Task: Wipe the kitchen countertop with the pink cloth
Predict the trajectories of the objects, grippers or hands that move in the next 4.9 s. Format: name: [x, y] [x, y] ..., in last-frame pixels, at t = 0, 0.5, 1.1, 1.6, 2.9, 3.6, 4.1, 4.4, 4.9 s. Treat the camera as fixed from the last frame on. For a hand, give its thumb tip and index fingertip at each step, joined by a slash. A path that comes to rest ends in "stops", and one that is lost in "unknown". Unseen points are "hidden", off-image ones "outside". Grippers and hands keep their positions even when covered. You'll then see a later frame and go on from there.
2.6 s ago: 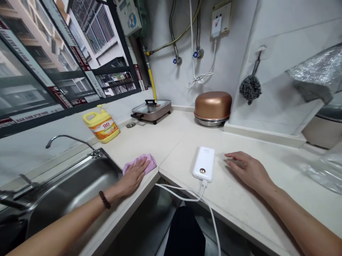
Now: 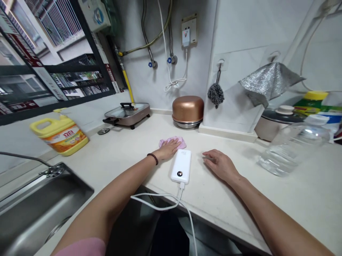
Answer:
pink cloth: [173, 143] [165, 138] [157, 136] [191, 144] stops
white power bank with cable: [182, 166] [182, 166] [182, 166] [182, 166] [184, 167] [152, 154] [145, 149] stops
left hand: [178, 149]/[181, 143] [170, 142]/[172, 137] [162, 139]/[163, 135] [189, 138]/[191, 134] [195, 170]/[189, 158] [158, 157]/[161, 148] [99, 159]/[98, 167] unknown
right hand: [206, 160]/[203, 156] [207, 162]/[202, 157] [203, 160]/[200, 156] [206, 159]/[203, 156] [203, 159]/[202, 148] [203, 161]/[202, 149] stops

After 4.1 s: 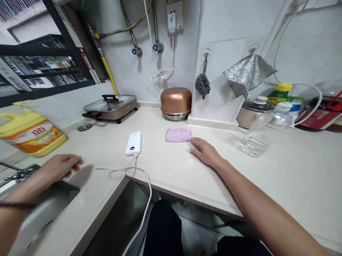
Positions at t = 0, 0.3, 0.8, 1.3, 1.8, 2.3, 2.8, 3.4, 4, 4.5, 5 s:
pink cloth: [179, 134] [179, 134] [179, 134] [179, 134] [178, 134] [201, 129] [195, 138] [261, 184] [222, 142] [211, 138] [201, 172]
right hand: [191, 150]/[190, 140] [189, 151]/[188, 140] [191, 151]/[189, 140] [190, 151]/[188, 141] [174, 140]/[171, 135] [194, 134]/[194, 130] [185, 147]/[187, 138] [260, 210]/[248, 183] [214, 153]/[213, 143] [202, 148]/[203, 138] [204, 196]/[193, 175]

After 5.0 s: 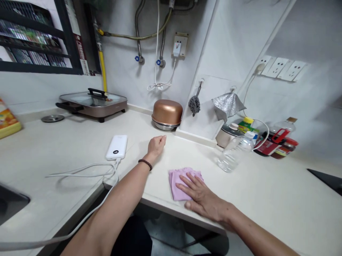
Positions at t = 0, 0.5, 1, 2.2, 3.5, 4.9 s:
pink cloth: [185, 183] [183, 142] [165, 172] [196, 158] [253, 198] [253, 198]
clear plastic water bottle: [236, 152] [236, 152] [236, 152] [236, 152] [211, 151] [271, 163]
right hand: [186, 207]/[177, 185] [176, 148]/[177, 142] [165, 198]/[159, 175] [192, 170]/[190, 158] [211, 160]/[211, 144] [267, 178]/[274, 178]

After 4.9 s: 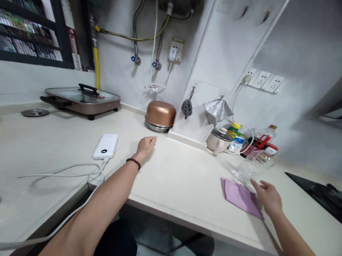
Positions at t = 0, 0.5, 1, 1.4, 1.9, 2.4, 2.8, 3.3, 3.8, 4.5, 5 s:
pink cloth: [242, 197] [212, 168] [164, 140] [184, 145] [210, 160] [152, 168] [221, 184] [241, 197] [149, 176] [266, 213] [255, 195]
right hand: [250, 180]/[256, 180] [214, 167]/[215, 168] [168, 141]/[169, 141] [184, 147]/[185, 146] [212, 160]/[213, 161] [145, 162]/[147, 160] [210, 177]/[211, 177] [233, 189]/[234, 192] [144, 173]/[147, 171] [246, 201]/[246, 205] [227, 194]/[222, 191]

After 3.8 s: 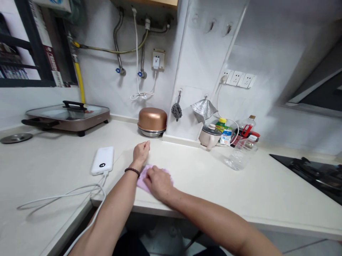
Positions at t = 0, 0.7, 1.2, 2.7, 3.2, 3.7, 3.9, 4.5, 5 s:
pink cloth: [152, 178] [240, 186] [224, 180] [217, 155] [215, 156] [212, 153] [213, 156] [246, 190] [247, 185]
left hand: [150, 142]/[148, 152] [151, 145]/[149, 154] [158, 146]/[154, 156] [160, 147]/[155, 156] [159, 146]/[155, 156] [159, 146]/[155, 155] [157, 145]/[153, 154] [157, 146]/[152, 155] [162, 147]/[157, 156]
right hand: [146, 179]/[148, 177] [240, 185]/[242, 189] [224, 182]/[220, 181] [210, 151]/[207, 149] [211, 155]/[206, 151] [206, 151]/[203, 148] [207, 154]/[204, 150] [239, 193]/[232, 182] [238, 184]/[233, 176]

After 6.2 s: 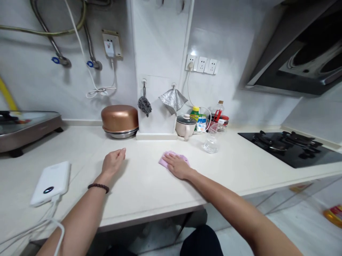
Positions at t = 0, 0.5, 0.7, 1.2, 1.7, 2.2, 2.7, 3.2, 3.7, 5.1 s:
pink cloth: [173, 160] [240, 169] [235, 171] [147, 185] [167, 178] [160, 169] [154, 176] [150, 171] [134, 159] [149, 161]
clear plastic water bottle: [214, 138] [214, 138] [214, 138] [214, 138] [214, 138] [214, 138] [214, 138] [210, 137] [197, 157] [232, 147]
left hand: [125, 150]/[121, 161] [124, 151]/[122, 161] [125, 150]/[123, 161] [124, 150]/[122, 160] [122, 150]/[120, 161] [122, 150]/[120, 161] [130, 153]/[128, 162] [143, 170]/[142, 165] [122, 161]/[122, 159] [136, 163]/[137, 161]
right hand: [167, 166]/[162, 158] [234, 170]/[230, 162] [226, 172]/[222, 163] [138, 203]/[130, 189] [164, 193]/[155, 180] [151, 182]/[146, 170] [208, 135]/[229, 135] [205, 138]/[216, 134] [201, 163]/[198, 151] [229, 146]/[237, 140]

